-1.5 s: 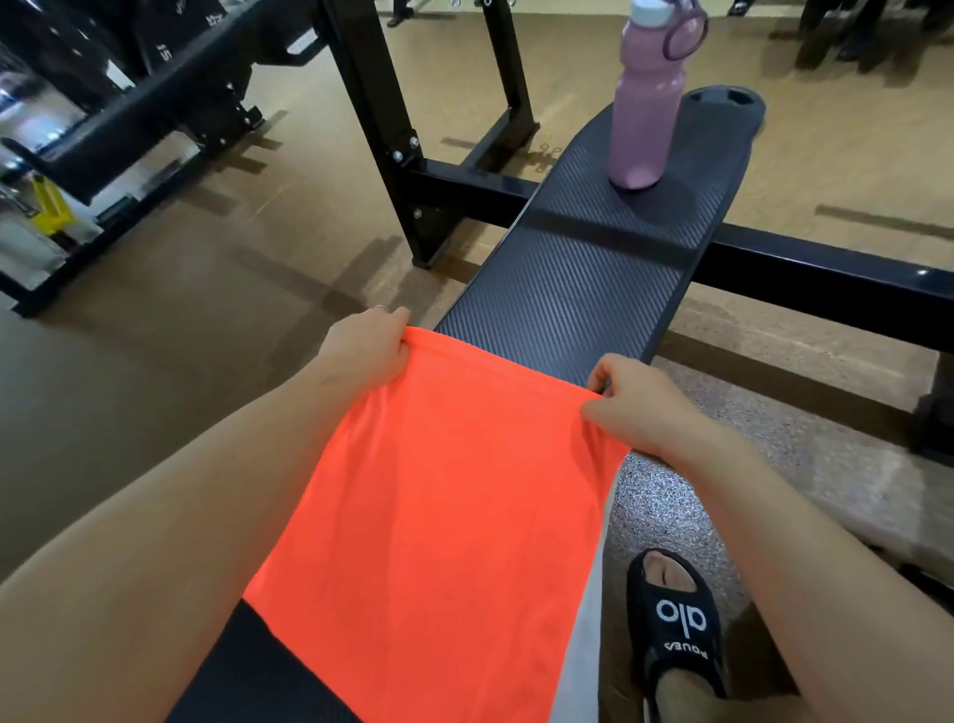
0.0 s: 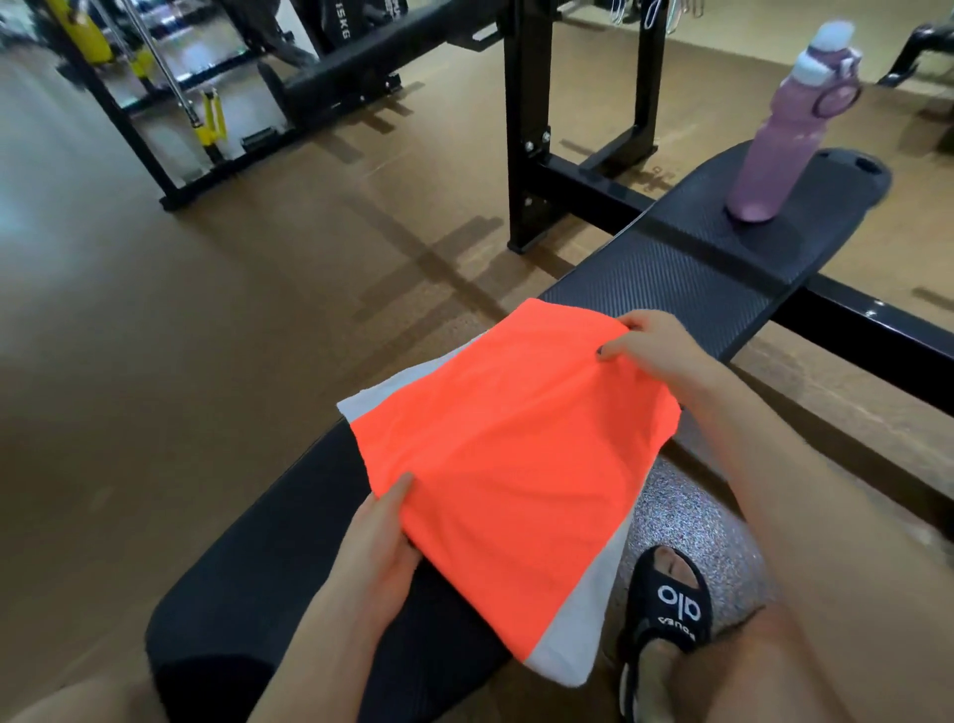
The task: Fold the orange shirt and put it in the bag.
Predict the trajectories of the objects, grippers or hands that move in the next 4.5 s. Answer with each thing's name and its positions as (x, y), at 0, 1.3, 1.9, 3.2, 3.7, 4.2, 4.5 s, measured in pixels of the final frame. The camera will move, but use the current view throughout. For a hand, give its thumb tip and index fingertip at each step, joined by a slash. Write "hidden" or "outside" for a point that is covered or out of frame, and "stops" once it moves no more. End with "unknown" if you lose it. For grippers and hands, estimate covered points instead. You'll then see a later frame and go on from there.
orange shirt with grey trim: (514, 462) (461, 476) (474, 478) (488, 473) (478, 469) (485, 466) (490, 462)
left hand: (415, 475)/(426, 466) (380, 572)/(382, 573) (382, 547)/(381, 547) (358, 427)/(365, 424) (350, 412)/(356, 415) (357, 432)/(333, 426) (372, 455)/(364, 478)
right hand: (597, 357)/(599, 343) (594, 430)/(624, 442) (613, 426)/(625, 402) (561, 365)/(560, 356) (579, 342)/(581, 339) (474, 386)/(477, 353) (449, 428)/(464, 383)

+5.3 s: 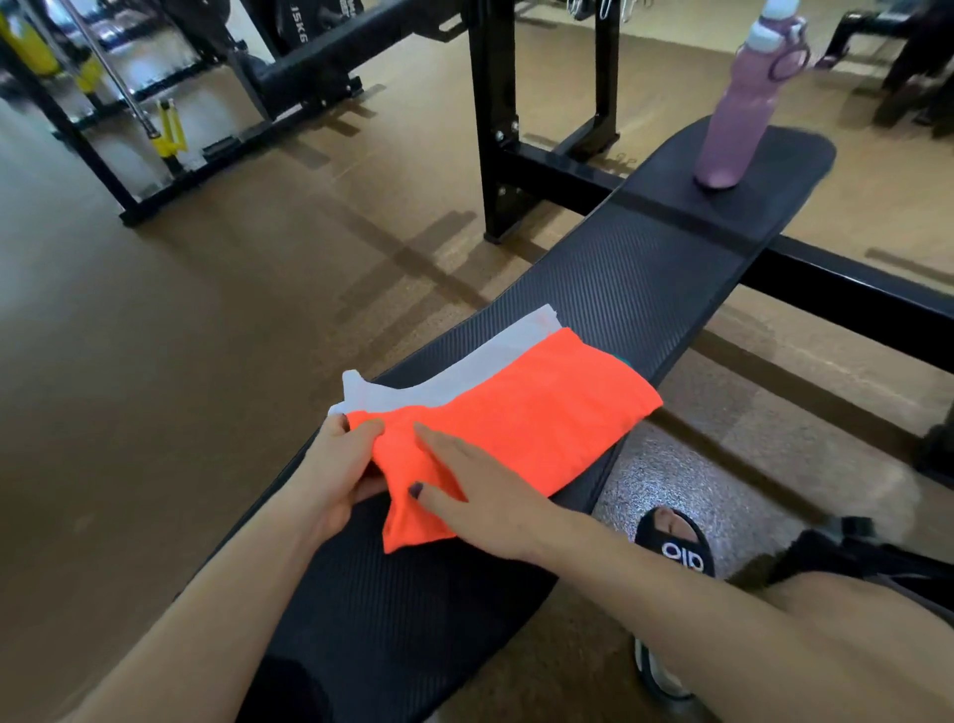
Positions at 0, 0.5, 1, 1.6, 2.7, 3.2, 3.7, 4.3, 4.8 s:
orange shirt with grey trim: (499, 425) (567, 391) (562, 395) (556, 395) (554, 438) (577, 564) outside outside outside
left hand: (382, 425)/(385, 417) (501, 321)/(487, 314) (535, 382)/(522, 335) (562, 487)/(560, 466) (525, 440)/(512, 409) (545, 534)/(545, 468) outside/(734, 635) outside outside/(936, 717)
right hand: (416, 489)/(418, 421) (520, 396)/(538, 325) (594, 381)/(599, 340) (616, 389)/(627, 381) (616, 442)/(613, 420) (633, 521)/(608, 538) outside/(746, 703) outside outside

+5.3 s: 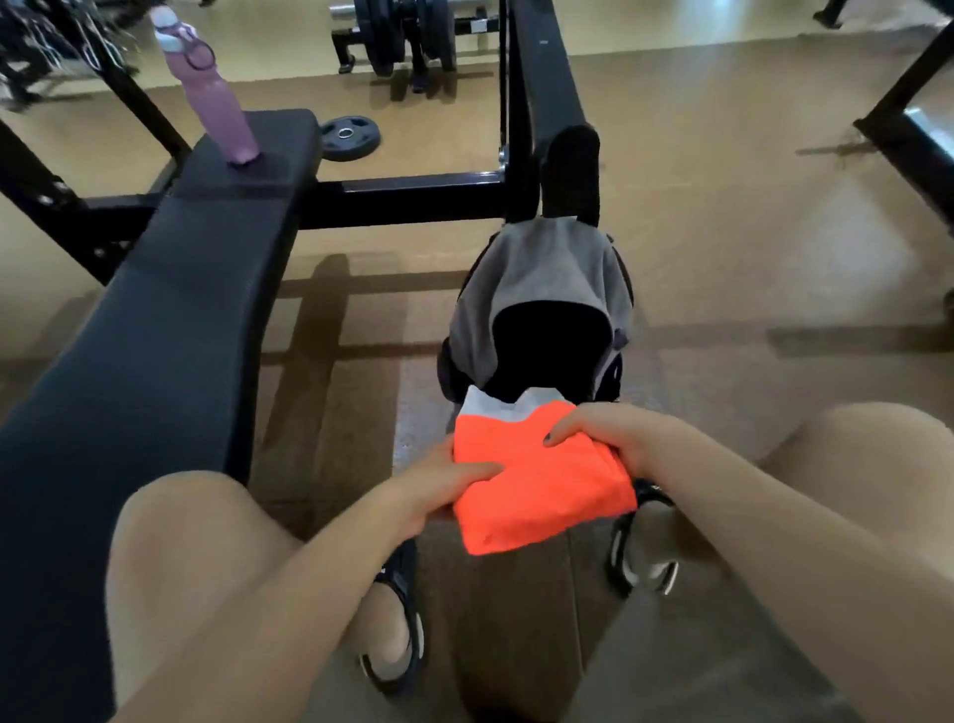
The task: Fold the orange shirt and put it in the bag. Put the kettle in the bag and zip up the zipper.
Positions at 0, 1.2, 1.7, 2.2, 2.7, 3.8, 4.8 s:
orange shirt with grey trim: (534, 474) (528, 414) (511, 414) (524, 417) (530, 431) stops
purple water bottle: (209, 92) (209, 92) (209, 92) (209, 92) (209, 92) (207, 88) (458, 267)
left hand: (506, 470)/(493, 442) (508, 388)/(503, 366) (494, 413)/(482, 399) (464, 422)/(469, 401) (284, 243)/(250, 194) (254, 207)/(233, 194) (503, 284)/(486, 234)
right hand: (545, 449)/(546, 440) (554, 381)/(566, 370) (540, 413)/(536, 413) (504, 420)/(507, 410) (308, 223)/(321, 196) (216, 155)/(245, 137) (451, 389)/(491, 334)

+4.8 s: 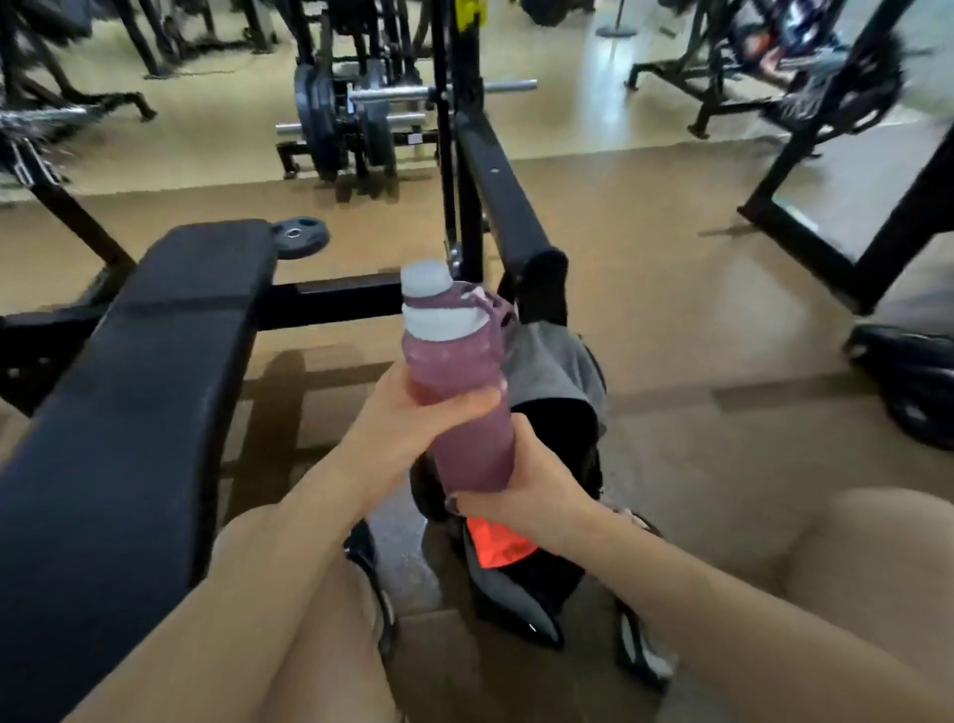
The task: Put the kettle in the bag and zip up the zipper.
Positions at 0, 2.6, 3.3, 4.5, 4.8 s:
purple water bottle: (459, 388) (668, 335) (723, 445) (693, 467) (678, 488)
left hand: (507, 402)/(480, 350) (670, 376)/(629, 316) (679, 480)/(684, 431) (650, 492)/(645, 476) (627, 512)/(635, 490)
right hand: (455, 507)/(485, 440) (607, 475)/(597, 463) (674, 537)/(650, 526) (686, 525)/(673, 522) (680, 536)/(670, 536)

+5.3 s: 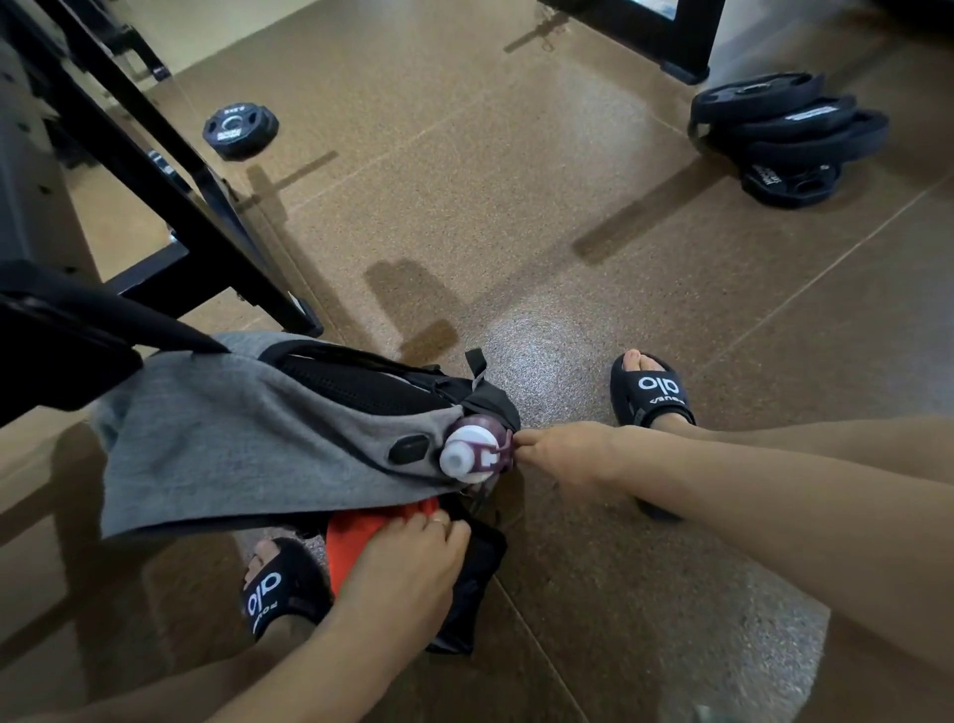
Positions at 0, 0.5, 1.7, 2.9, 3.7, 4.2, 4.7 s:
grey and black backpack: (298, 455) (274, 458) (250, 518) (289, 504) (308, 510) (245, 550) (246, 550)
left hand: (425, 625)/(441, 575) (472, 529)/(470, 512) (394, 592)/(421, 587) (427, 492)/(407, 479) (186, 542)/(222, 533) (196, 541)/(223, 534) (2, 655)/(88, 636)
right hand: (556, 479)/(518, 455) (510, 490)/(487, 453) (521, 451)/(529, 566) (454, 509)/(443, 473) (463, 451)/(477, 458) (269, 540)/(267, 524) (264, 491)/(280, 483)

